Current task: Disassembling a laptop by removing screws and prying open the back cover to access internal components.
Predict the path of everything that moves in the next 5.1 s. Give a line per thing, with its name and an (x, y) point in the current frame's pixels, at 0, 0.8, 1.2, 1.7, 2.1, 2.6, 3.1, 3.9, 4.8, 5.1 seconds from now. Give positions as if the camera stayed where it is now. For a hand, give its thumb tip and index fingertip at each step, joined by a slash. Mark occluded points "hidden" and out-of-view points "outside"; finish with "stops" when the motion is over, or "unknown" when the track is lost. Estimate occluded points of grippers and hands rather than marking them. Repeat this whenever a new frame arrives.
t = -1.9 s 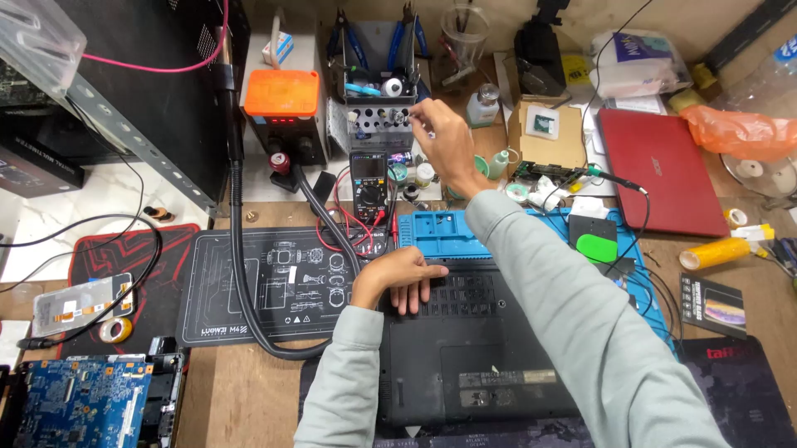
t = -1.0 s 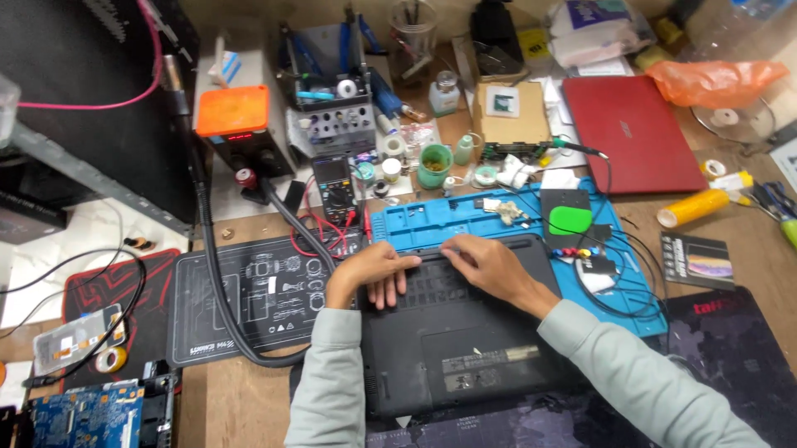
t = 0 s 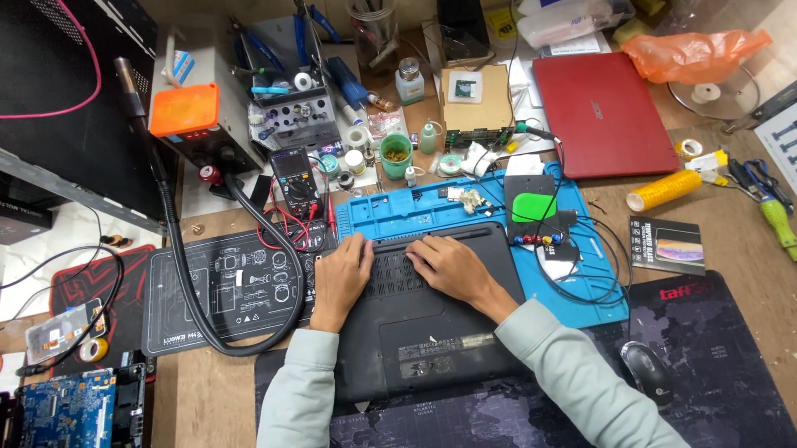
right hand: (410, 254)/(411, 255) (412, 254)/(413, 254) (412, 256)/(415, 254) (413, 254)/(416, 256) (413, 256)/(414, 254) (413, 256)/(414, 255) (408, 252)/(408, 249) (278, 152)/(280, 138) (264, 140)/(263, 130) (257, 136)/(253, 128)

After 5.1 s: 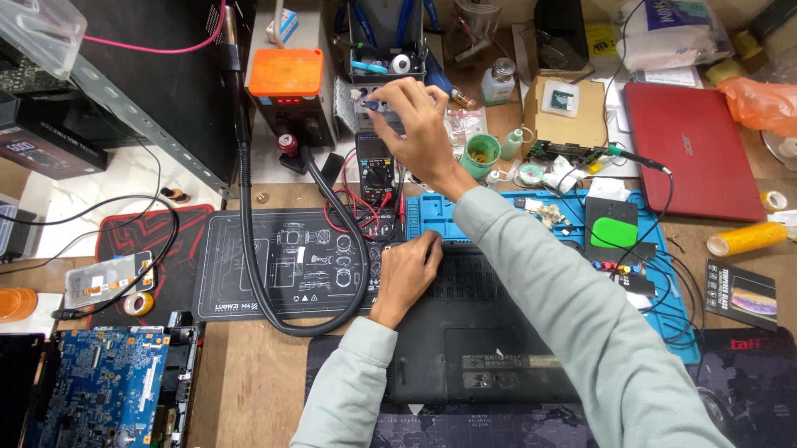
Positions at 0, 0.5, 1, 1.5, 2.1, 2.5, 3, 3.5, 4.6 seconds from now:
dark precision screwdriver with blue cap: (372, 106) (551, 158) (572, 287) (626, 271) (600, 317) (602, 307) (612, 285) (576, 277) (572, 262)
left hand: (437, 242)/(436, 244) (442, 242)/(441, 240) (448, 248)/(445, 241) (427, 281)/(425, 261) (415, 309)/(415, 292) (405, 295)/(405, 282) (428, 299)/(429, 275) (482, 292)/(492, 276) (485, 292)/(493, 276)
right hand: (370, 111)/(370, 103) (555, 161)/(566, 146) (576, 288)/(613, 265) (623, 287)/(641, 252) (584, 318)/(595, 309) (582, 309)/(590, 313) (600, 294)/(602, 279) (571, 279)/(607, 238) (569, 265)/(606, 241)

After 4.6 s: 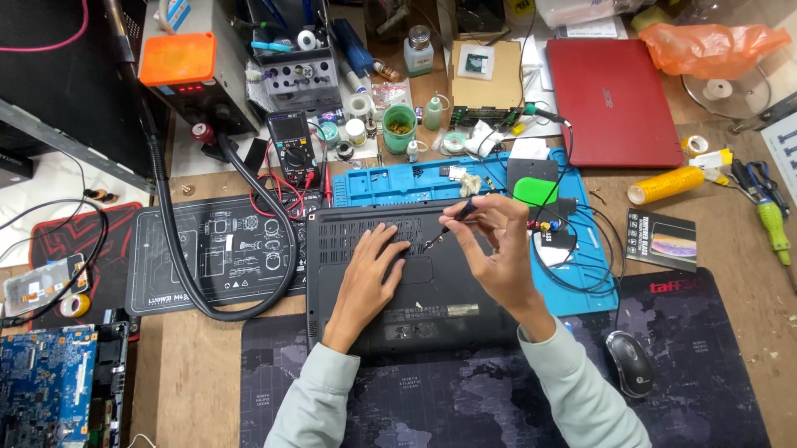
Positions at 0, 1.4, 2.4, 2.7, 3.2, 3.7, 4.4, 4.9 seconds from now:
dark precision screwdriver with blue cap: (453, 220) (437, 231) (451, 230) (446, 238) stops
left hand: (402, 260)/(409, 244) (411, 265)/(413, 247) (432, 261)/(430, 259) stops
right hand: (452, 224)/(478, 196) (433, 230)/(440, 204) (453, 224)/(455, 214) (448, 237)/(457, 226) (442, 241)/(451, 229) (445, 240)/(452, 230) (441, 238)/(441, 227) (441, 238)/(440, 227)

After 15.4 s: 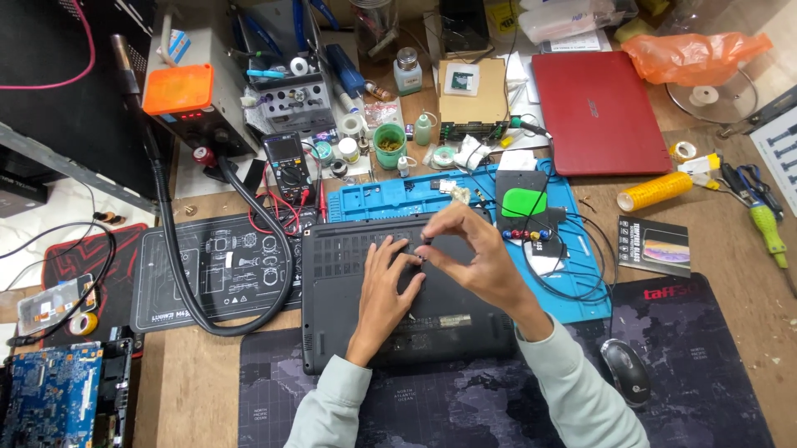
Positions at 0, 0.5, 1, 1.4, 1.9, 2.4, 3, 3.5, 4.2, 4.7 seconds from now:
black laptop: (407, 291) (407, 291) (407, 291) (407, 291) (407, 291) (405, 292) (407, 298) (404, 308) stops
dark precision screwdriver with blue cap: (425, 245) (427, 245) (424, 256) (426, 253) (469, 259) (508, 282) (511, 292) (510, 301) (491, 274) (477, 265)
left hand: (423, 275)/(419, 265) (422, 279)/(419, 266) (421, 280)/(419, 267) (417, 277)/(415, 272) (393, 284)/(394, 282) (326, 277)/(328, 276) (328, 268)/(326, 264) (324, 275)/(329, 274) (348, 266)/(345, 266) (364, 220)/(365, 222)
right hand: (424, 251)/(428, 233) (430, 246)/(436, 232) (429, 260)/(440, 246) (432, 258)/(438, 241) (466, 268)/(453, 241) (486, 292)/(503, 271) (487, 292)/(503, 295) (486, 300)/(504, 303) (521, 256)/(501, 291) (492, 235)/(489, 276)

